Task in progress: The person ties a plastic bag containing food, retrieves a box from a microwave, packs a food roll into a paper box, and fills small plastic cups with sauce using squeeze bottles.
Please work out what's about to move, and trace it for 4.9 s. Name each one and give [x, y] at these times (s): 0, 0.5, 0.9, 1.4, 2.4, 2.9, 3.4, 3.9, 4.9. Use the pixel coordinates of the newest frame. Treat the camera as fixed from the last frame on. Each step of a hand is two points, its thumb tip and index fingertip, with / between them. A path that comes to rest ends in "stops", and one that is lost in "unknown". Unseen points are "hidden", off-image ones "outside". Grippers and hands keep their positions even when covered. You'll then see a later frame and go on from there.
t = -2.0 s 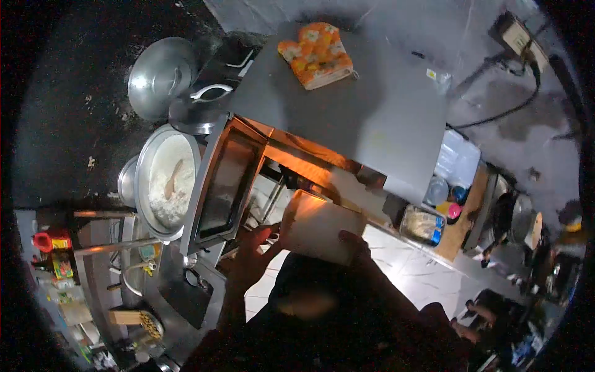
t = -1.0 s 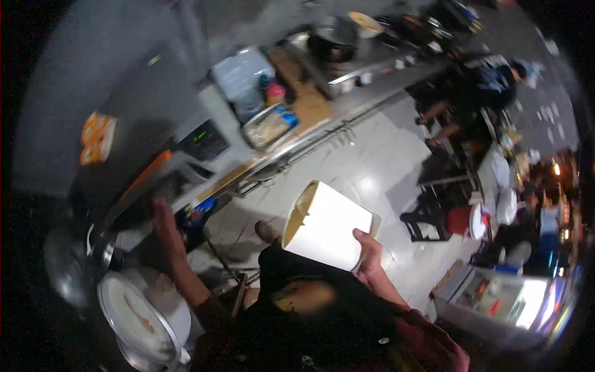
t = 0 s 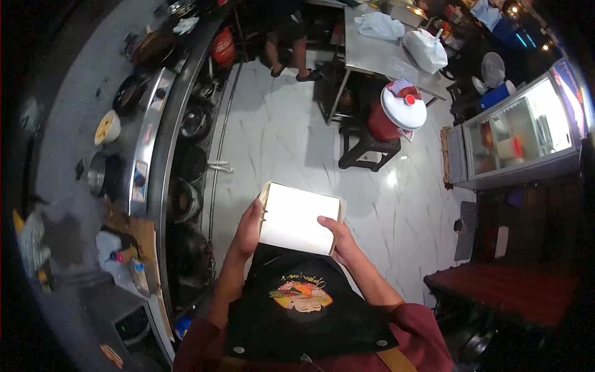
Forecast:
white paper takeout box: [300, 219] [360, 119] [365, 73] [362, 49] [369, 39] [371, 39] [374, 37] [373, 37] [369, 35]
left hand: [256, 199]/[272, 197] [342, 94]/[341, 96] [352, 54]/[348, 57] [358, 35]/[354, 36] [347, 28]/[348, 35] [369, 27]/[364, 25] [366, 33]/[361, 29] [365, 28]/[365, 31] [368, 22]/[361, 19]
right hand: [320, 217]/[314, 209] [378, 118]/[370, 123] [382, 73]/[375, 79] [381, 53]/[373, 57] [385, 49]/[388, 53] [378, 58]/[382, 58] [376, 52]/[378, 55] [388, 46]/[389, 47] [385, 49]/[385, 51]

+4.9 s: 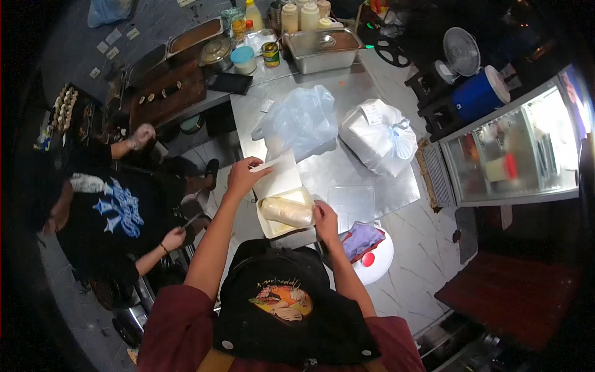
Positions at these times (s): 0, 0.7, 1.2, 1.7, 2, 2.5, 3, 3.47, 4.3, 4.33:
white paper takeout box: [283, 197] [283, 213] [284, 207] [287, 208] [288, 209] [286, 218] [283, 215] [286, 215] [291, 218] [291, 218]
left hand: [270, 172]/[259, 163] [252, 199]/[256, 200] [261, 206]/[261, 204] [260, 217]/[263, 219] [265, 220]/[264, 221] [264, 229]/[264, 229] [261, 208]/[264, 199] [264, 209]/[265, 192] [277, 237]/[285, 203] [277, 237]/[287, 202]
right hand: [315, 207]/[316, 203] [305, 200]/[306, 187] [300, 184]/[305, 198] [306, 189]/[307, 201] [307, 190]/[305, 201] [317, 207]/[311, 202] [298, 215]/[313, 197] [287, 221]/[306, 200] [305, 231]/[308, 217] [305, 231]/[308, 217]

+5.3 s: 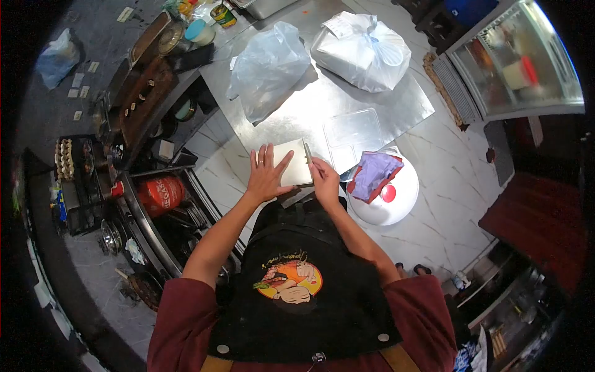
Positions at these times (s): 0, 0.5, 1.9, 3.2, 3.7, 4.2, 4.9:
white paper takeout box: [289, 165] [289, 165] [285, 165] [284, 172] [286, 177] [287, 162] [287, 159]
left hand: [293, 187]/[290, 151] [291, 188]/[287, 146] [277, 171]/[262, 151] [266, 185]/[267, 192] [276, 201]/[275, 207] [266, 179]/[264, 182] [266, 175]/[261, 167]
right hand: [310, 166]/[310, 158] [311, 164]/[309, 152] [304, 164]/[309, 162] [306, 165]/[312, 167] [307, 169]/[314, 170] [313, 166]/[317, 171] [307, 170]/[304, 152]

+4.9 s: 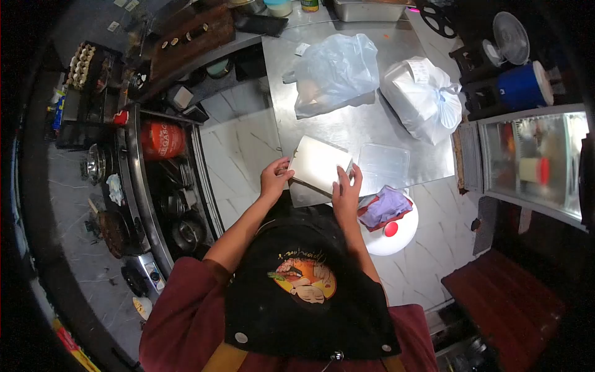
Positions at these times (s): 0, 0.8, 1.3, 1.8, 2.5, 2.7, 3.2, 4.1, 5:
white paper takeout box: [320, 166] [312, 156] [308, 156] [308, 156] [309, 155] [309, 157] [324, 163] [328, 166] [327, 167]
left hand: [293, 171]/[289, 161] [296, 158]/[295, 153] [295, 159]/[294, 151] [296, 156]/[295, 152] [299, 161]/[294, 149] [300, 160]/[294, 150] [321, 167]/[302, 144] [337, 186]/[301, 145] [339, 183]/[301, 144]
right hand: [336, 183]/[342, 167] [302, 183]/[306, 151] [298, 179]/[299, 152] [297, 177]/[298, 153] [298, 177]/[298, 149] [313, 166]/[321, 143] [345, 180]/[350, 174] [342, 192]/[344, 185] [337, 196]/[344, 186]

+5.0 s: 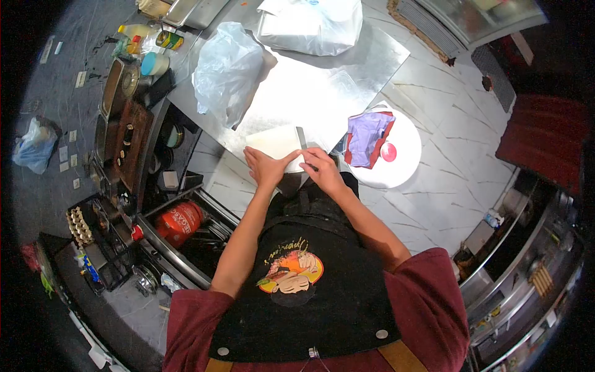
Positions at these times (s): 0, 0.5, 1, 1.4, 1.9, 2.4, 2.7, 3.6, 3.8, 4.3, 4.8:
white paper takeout box: [276, 149] [277, 148] [276, 148] [277, 147] [276, 148] [275, 151] [279, 147] [285, 136] stops
left hand: [298, 153]/[245, 148] [299, 153]/[246, 149] [299, 153]/[246, 147] [299, 154]/[246, 148] [299, 156]/[246, 146] [282, 164]/[262, 136] [281, 169]/[266, 125] [300, 154]/[271, 123] [301, 153]/[273, 122] [299, 152]/[275, 128] [300, 157]/[286, 124]
right hand: [302, 166]/[301, 153] [302, 166]/[299, 148] [301, 167]/[297, 145] [301, 169]/[297, 146] [301, 168]/[301, 143] [296, 172]/[288, 138] [296, 160]/[290, 124] [300, 149]/[300, 150] [302, 149]/[302, 150] [305, 150]/[303, 148] [302, 149]/[307, 141]

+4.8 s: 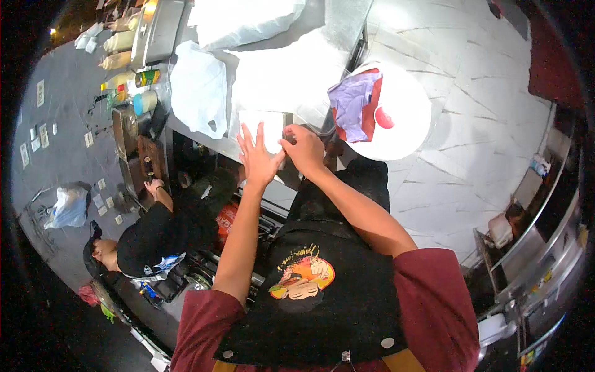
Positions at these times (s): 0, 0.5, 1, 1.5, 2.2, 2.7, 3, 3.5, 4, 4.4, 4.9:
white paper takeout box: [264, 132] [260, 142] [262, 144] [261, 140] [267, 129] [272, 126] [269, 122] [265, 119] [278, 123] [272, 112] [243, 107]
left hand: [286, 149]/[261, 121] [258, 171]/[262, 116] [279, 166]/[249, 123] [287, 151]/[247, 115] [285, 115]/[240, 125] [277, 112]/[241, 132] [272, 108]/[240, 132] [260, 100]/[239, 134] [273, 101]/[255, 130] [269, 99]/[258, 138] [238, 88]/[229, 130]
right hand: [282, 142]/[286, 131] [278, 140]/[271, 119] [275, 130]/[273, 119] [329, 207]/[331, 198] [549, 213]/[549, 209] unknown

